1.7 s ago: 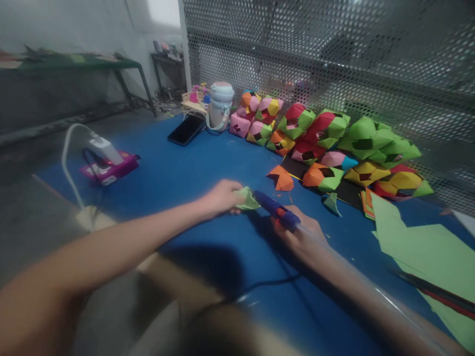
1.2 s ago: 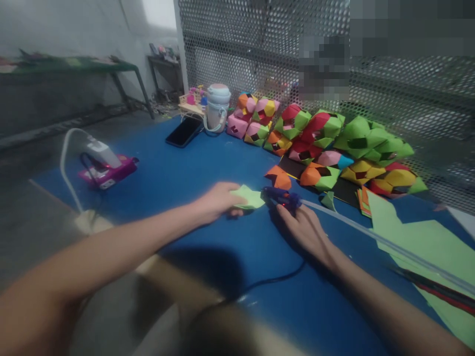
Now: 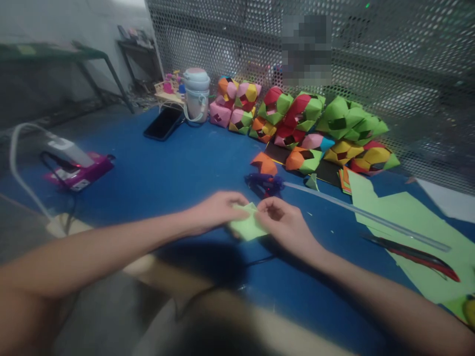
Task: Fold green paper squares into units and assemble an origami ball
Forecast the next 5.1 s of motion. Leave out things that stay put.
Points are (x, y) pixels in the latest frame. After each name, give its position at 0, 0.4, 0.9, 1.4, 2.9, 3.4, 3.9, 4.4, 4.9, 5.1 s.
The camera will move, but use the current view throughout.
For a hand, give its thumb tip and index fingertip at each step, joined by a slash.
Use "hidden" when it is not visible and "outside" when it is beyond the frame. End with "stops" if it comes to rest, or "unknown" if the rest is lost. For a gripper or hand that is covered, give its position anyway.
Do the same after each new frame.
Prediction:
blue hot glue gun: (266, 185) (266, 185) (266, 185) (266, 185) (267, 186) (270, 196) (265, 200) stops
light green folded paper unit: (249, 223) (250, 221) (246, 230) (246, 236) (235, 195) (230, 195) stops
left hand: (251, 217)/(251, 214) (251, 211)/(246, 212) (250, 215)/(245, 218) (247, 223)/(243, 224) (236, 189)/(239, 192) (230, 187)/(232, 195) (231, 189)/(223, 200) stops
right hand: (257, 215)/(258, 216) (258, 215)/(255, 213) (260, 218)/(251, 225) (253, 220)/(252, 230) (264, 195)/(270, 199) (262, 205)/(265, 210) (265, 206)/(267, 212) stops

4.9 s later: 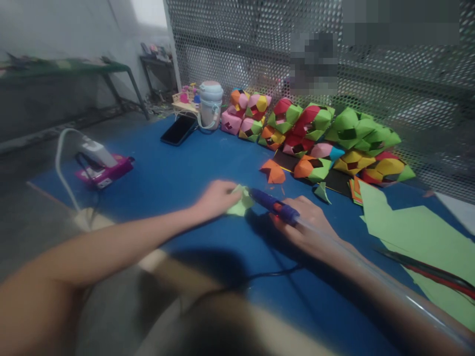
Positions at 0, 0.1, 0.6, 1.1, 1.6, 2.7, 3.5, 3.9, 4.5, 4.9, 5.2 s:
blue hot glue gun: (278, 208) (276, 206) (276, 205) (279, 192) stops
light green folded paper unit: (240, 202) (240, 202) (241, 202) (242, 197) (249, 208) (251, 222) (247, 213) (252, 224) (258, 230) (258, 220) (258, 211)
left hand: (242, 193)/(232, 203) (241, 194)/(231, 202) (241, 194)/(230, 202) (243, 193)/(245, 198) (250, 201)/(250, 206) (256, 205)/(255, 212) (248, 201)/(248, 202) (250, 213)/(248, 213) (254, 212)/(254, 220) (254, 208)/(249, 210) (253, 213)/(252, 203)
right hand: (275, 213)/(277, 220) (274, 212)/(278, 220) (274, 212)/(277, 220) (274, 196)/(282, 208) (279, 218)/(280, 225) (265, 214)/(258, 216) (261, 217)/(260, 212) (265, 213)/(263, 222) (264, 213)/(262, 222) (264, 211)/(257, 206) (267, 207)/(266, 214)

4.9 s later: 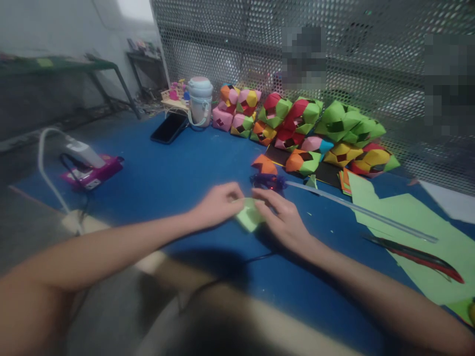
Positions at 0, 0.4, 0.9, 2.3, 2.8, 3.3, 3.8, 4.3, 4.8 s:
blue hot glue gun: (269, 183) (269, 183) (269, 183) (266, 197) (265, 197) (267, 197) (272, 190) (272, 184) (270, 184)
light green folded paper unit: (249, 215) (250, 206) (239, 193) (233, 188) (233, 189) (233, 189) (232, 185) (235, 190) (248, 212)
left hand: (245, 203)/(241, 206) (245, 208)/(243, 198) (241, 190)/(241, 193) (228, 188)/(233, 192) (229, 188)/(233, 194) (228, 188)/(232, 193) (230, 187)/(235, 187) (237, 191)/(235, 186) (252, 204)/(243, 206)
right hand: (255, 205)/(249, 200) (258, 201)/(258, 209) (261, 201)/(255, 196) (264, 204)/(264, 205) (264, 205)/(263, 204) (265, 204)/(266, 205) (266, 200)/(265, 200) (274, 199)/(293, 213) (255, 204)/(258, 208)

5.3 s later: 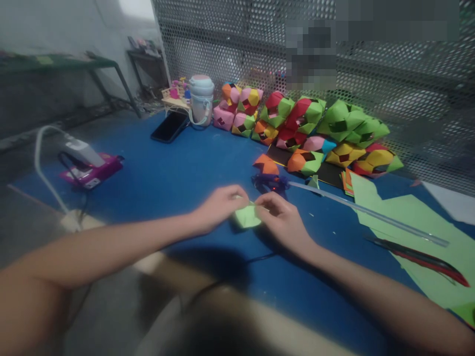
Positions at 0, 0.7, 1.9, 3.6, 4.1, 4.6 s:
blue hot glue gun: (271, 184) (271, 184) (271, 184) (266, 179) (219, 143) (202, 133)
light green folded paper unit: (247, 216) (244, 223) (253, 229) (342, 200) stops
left hand: (248, 203)/(247, 206) (248, 208)/(247, 211) (261, 218)/(258, 219) (270, 191)/(265, 193) (218, 157)/(208, 156) (200, 150)/(195, 147)
right hand: (257, 208)/(256, 211) (252, 210)/(254, 216) (266, 221)/(263, 225) (304, 217)/(295, 214) stops

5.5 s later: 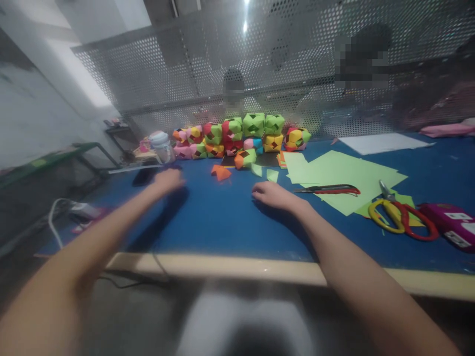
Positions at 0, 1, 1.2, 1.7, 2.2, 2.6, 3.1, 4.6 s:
light green folded paper unit: (272, 175) (264, 176) (264, 176) (265, 189) (264, 190) (264, 191) (260, 191) (255, 184)
light green folded paper unit: (257, 170) (254, 171) (249, 170) (245, 192) (245, 193) (243, 191) (242, 191) (241, 185)
left hand: (185, 185)/(181, 182) (248, 168)/(249, 168) (243, 175)/(246, 173) (245, 200)/(247, 181) (244, 200)/(248, 188) (244, 197)/(245, 187) (243, 197)/(245, 187) (242, 192)/(242, 178)
right hand: (256, 195)/(252, 197) (273, 178)/(270, 168) (272, 178)/(266, 175) (273, 193)/(264, 176) (268, 197)/(260, 182) (268, 196)/(259, 184) (265, 197)/(258, 186) (256, 188)/(255, 187)

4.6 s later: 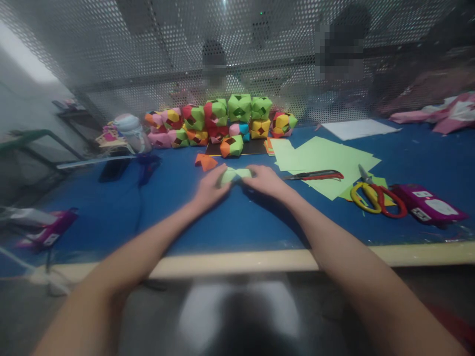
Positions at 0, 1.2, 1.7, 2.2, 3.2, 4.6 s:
light green folded paper unit: (243, 174) (241, 177) (241, 176) (246, 183) (242, 186) (238, 166)
light green folded paper unit: (229, 176) (230, 179) (231, 178) (236, 179) (233, 179) (230, 166)
orange folded paper unit: (206, 162) (206, 162) (206, 162) (209, 162) (213, 182) (198, 171)
left hand: (230, 184)/(229, 168) (232, 185)/(231, 170) (222, 171)/(222, 158) (215, 164)/(212, 157) (216, 188)/(221, 175) (203, 182)/(206, 160)
right hand: (244, 179)/(243, 177) (240, 183)/(240, 181) (242, 180)/(242, 174) (243, 172)/(254, 180) (248, 192)/(236, 173) (232, 179)/(233, 155)

